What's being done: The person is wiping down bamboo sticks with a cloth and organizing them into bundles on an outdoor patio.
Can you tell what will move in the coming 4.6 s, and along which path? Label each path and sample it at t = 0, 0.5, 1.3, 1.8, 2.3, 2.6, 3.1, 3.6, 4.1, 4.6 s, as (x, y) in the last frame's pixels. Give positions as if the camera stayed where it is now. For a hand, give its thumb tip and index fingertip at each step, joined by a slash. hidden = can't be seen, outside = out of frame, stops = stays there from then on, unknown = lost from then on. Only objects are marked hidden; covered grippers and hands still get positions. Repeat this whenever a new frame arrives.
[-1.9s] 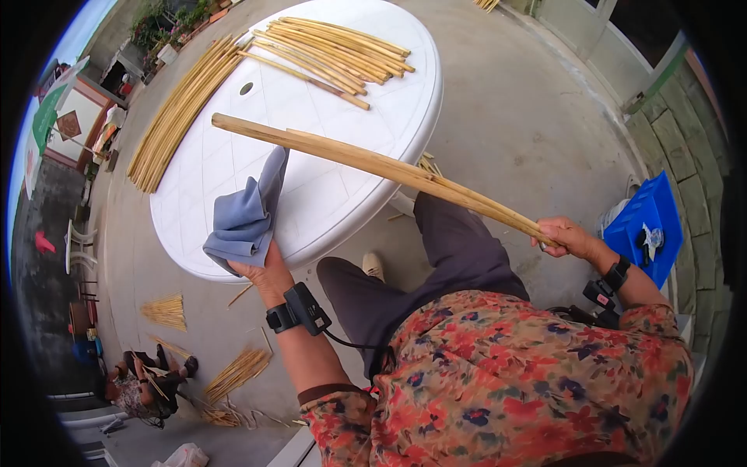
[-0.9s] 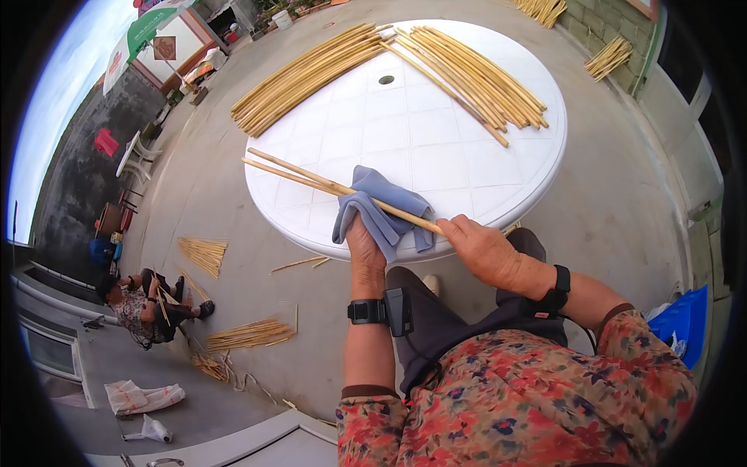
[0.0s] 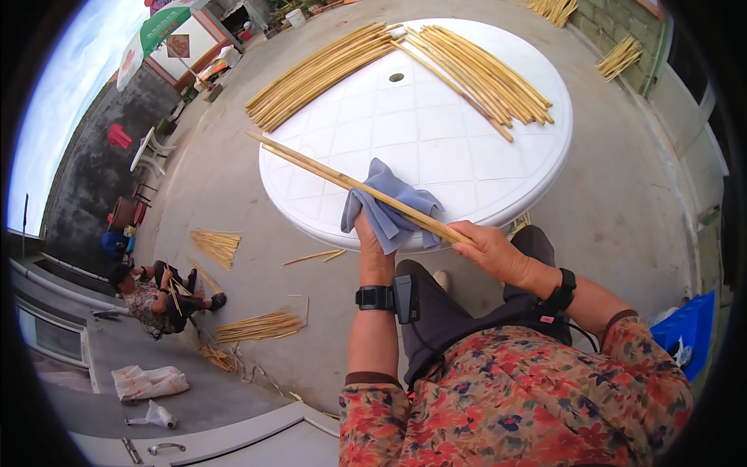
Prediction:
blue cloth: (386, 205) (386, 198) (369, 185) (354, 196) (389, 193) (381, 196) (382, 198) (379, 198) (374, 193) (353, 199)
pair of bamboo sticks: (364, 190) (421, 221) (482, 224) (524, 186) (375, 142) (343, 176) (351, 178) (387, 205) (485, 239) (520, 170)
left hand: (368, 184)/(383, 181) (361, 183)/(377, 178) (333, 186)/(350, 168) (321, 200)/(337, 181) (362, 188)/(378, 177) (365, 180)/(376, 173) (364, 181)/(379, 176) (355, 185)/(366, 181) (351, 182)/(363, 176) (323, 199)/(340, 184)
right hand: (458, 244)/(450, 227) (536, 273)/(532, 257) (594, 293)/(590, 277) (608, 270)/(604, 254) (479, 187)/(467, 167) (424, 219)/(423, 209) (425, 218)/(426, 214) (511, 263)/(508, 251) (588, 307)/(586, 299) (602, 280)/(599, 266)

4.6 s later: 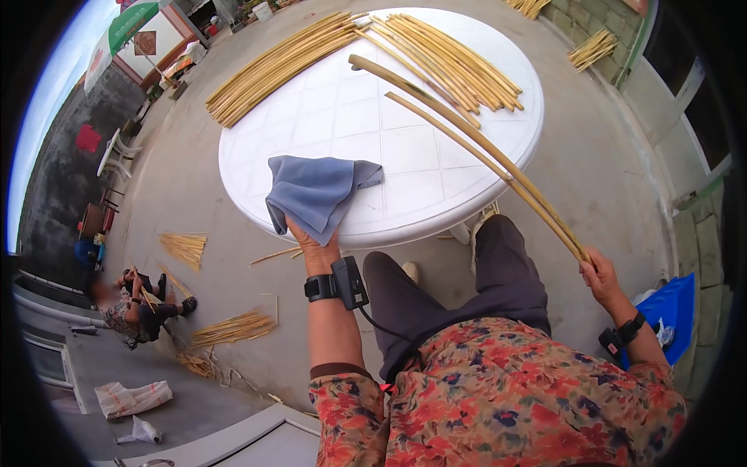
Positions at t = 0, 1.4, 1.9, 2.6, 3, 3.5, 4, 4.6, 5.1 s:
blue cloth: (315, 191) (339, 186) (366, 178) (355, 140) (397, 142) (397, 142) (397, 142) (402, 136) (425, 173)
pair of bamboo sticks: (490, 156) (424, 217) (519, 155) (382, 104) (381, 147) (400, 209) (286, 187) (354, 120) (418, 136)
left hand: (285, 193)/(302, 177) (317, 173)/(327, 166) (334, 175)/(356, 156) (320, 147)/(348, 120) (371, 202)/(383, 197) (316, 271)/(308, 247) (300, 281)/(306, 279) (349, 211)/(348, 194) (410, 195)/(413, 188)
right hand: (581, 265)/(577, 251) (552, 267)/(540, 250) (577, 265)/(575, 256) (474, 209)/(468, 201) (480, 219)/(476, 210) (472, 172)/(477, 164) (409, 156)/(403, 138) (424, 145)/(420, 154) (468, 143)/(440, 145)

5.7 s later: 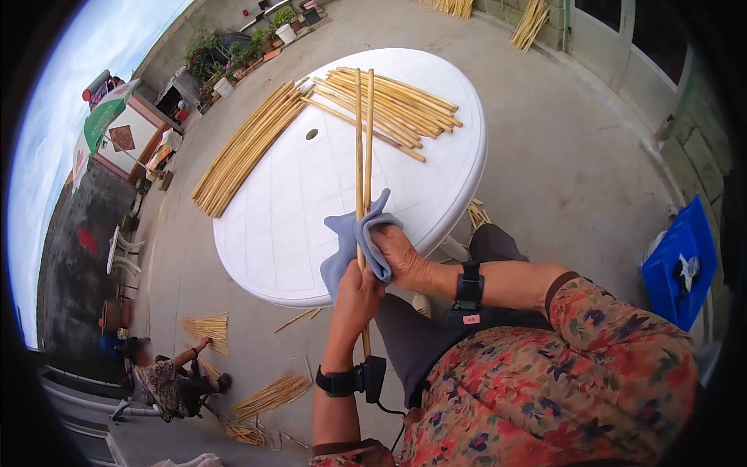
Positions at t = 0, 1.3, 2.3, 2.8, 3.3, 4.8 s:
blue cloth: (360, 239) (371, 204) (339, 228) (368, 170) (364, 211) (344, 221)
pair of bamboo sticks: (363, 204) (294, 285) (341, 204) (360, 278) (307, 277) (371, 293)
left hand: (373, 255)/(378, 265) (328, 368)/(335, 365) (357, 283)/(352, 285) (367, 373)/(366, 371) (332, 345)/(348, 342) (390, 381)/(388, 384)
right hand: (366, 223)/(358, 233) (370, 177)/(353, 169) (340, 209)/(334, 211) (373, 140)/(367, 144) (365, 185)/(346, 192) (358, 184)/(344, 194)

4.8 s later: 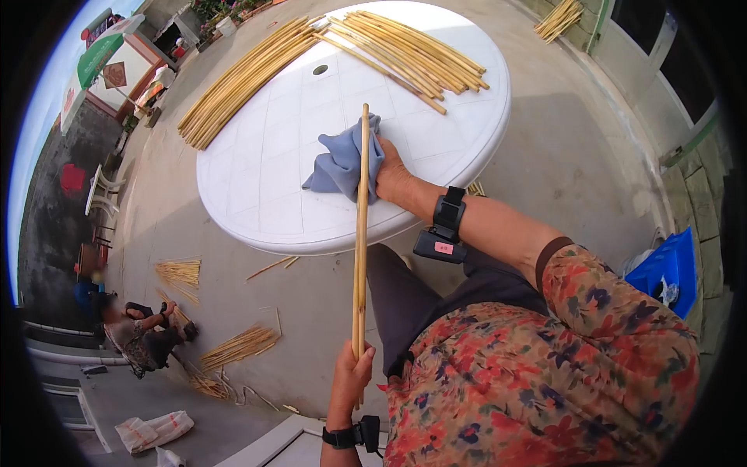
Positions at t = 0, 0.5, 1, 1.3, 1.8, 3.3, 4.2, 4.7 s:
blue cloth: (345, 161) (373, 124) (364, 137) (364, 139) (360, 177) (366, 133) (357, 149) (323, 201)
pair of bamboo sticks: (362, 245) (322, 266) (309, 222) (305, 211) (319, 182) (347, 244) (322, 244) (325, 187)
left hand: (372, 346)/(369, 349) (347, 363)/(353, 361) (337, 291)/(336, 293) (330, 273)/(334, 270) (342, 252)/(339, 252) (359, 352)/(357, 351) (342, 299)/(360, 293) (345, 236)/(365, 239)
right hand: (369, 122)/(352, 131) (385, 100)/(368, 101) (364, 118)/(345, 118) (365, 117)/(343, 120) (360, 182)/(346, 161) (385, 109)/(372, 107) (370, 118)/(355, 123) (332, 176)/(318, 179)

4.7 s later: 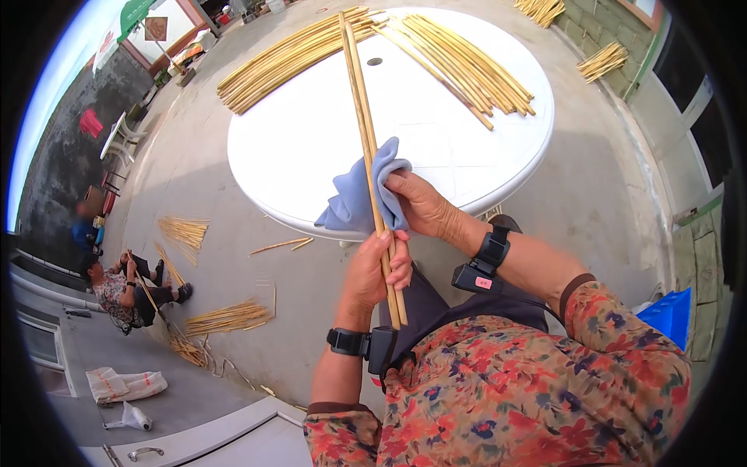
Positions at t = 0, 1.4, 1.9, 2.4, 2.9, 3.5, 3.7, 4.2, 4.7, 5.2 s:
blue cloth: (364, 190) (372, 136) stops
pair of bamboo sticks: (373, 175) (280, 186) (371, 94) (476, 67) (491, 43) hidden hidden hidden hidden hidden
bundle of bamboo sticks: (465, 63) (465, 63) (465, 63) (465, 63) (465, 63) (465, 63) (465, 63) (445, 59) (442, 56) outside
left hand: (384, 227)/(403, 233) (332, 280)/(339, 280) (404, 150)/(416, 155) (506, 120)/(512, 128) (453, 88)/(447, 94) (441, 67)/(436, 79) (439, 63)/(435, 76) (444, 49)/(448, 61) (455, 51)/(451, 60) outside
right hand: (386, 165)/(367, 167) (373, 137)/(388, 131) (441, 207)/(426, 185) (514, 167)/(508, 170) (521, 100)/(522, 106) (498, 84)/(497, 81) (494, 47)/(496, 53) (451, 60)/(465, 71) (446, 63)/(449, 64) outside

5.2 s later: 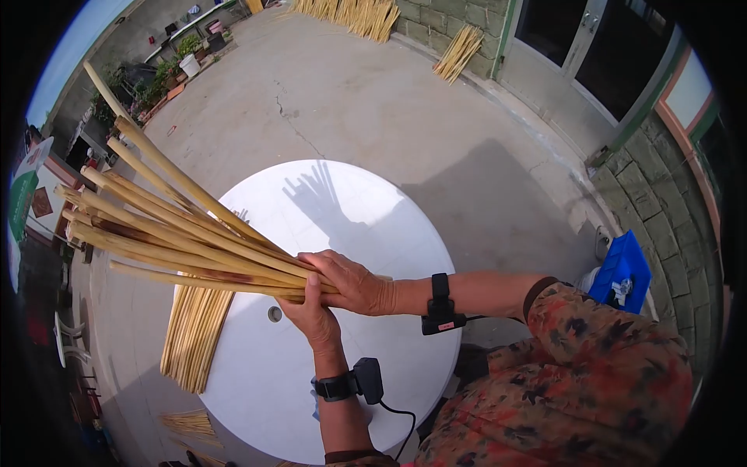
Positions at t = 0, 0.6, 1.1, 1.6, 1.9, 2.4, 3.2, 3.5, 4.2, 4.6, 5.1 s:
bundle of bamboo sticks: (251, 263) (233, 280) (232, 255) (222, 261) (290, 248) (431, 145) (453, 67) (432, 42) (383, 12) (364, 5) (357, 9)
left hand: (310, 271)/(290, 260) (331, 277)/(303, 262) (337, 273)/(305, 265) (338, 273)/(310, 262) (391, 261)/(382, 243) (505, 179)/(485, 173) (492, 80)/(478, 81) (463, 49)/(456, 51) (400, 14)/(399, 18) (375, 8)/(375, 10) (358, 7)/(366, 10)
right hand: (315, 292)/(306, 249) (316, 301)/(298, 260) (318, 297)/(302, 261) (318, 297)/(302, 260) (378, 279)/(372, 240) (491, 197)/(487, 169) (486, 90)/(479, 81) (457, 58)/(453, 54) (400, 23)/(400, 17) (376, 6)/(379, 6) (357, 7)/(362, 10)

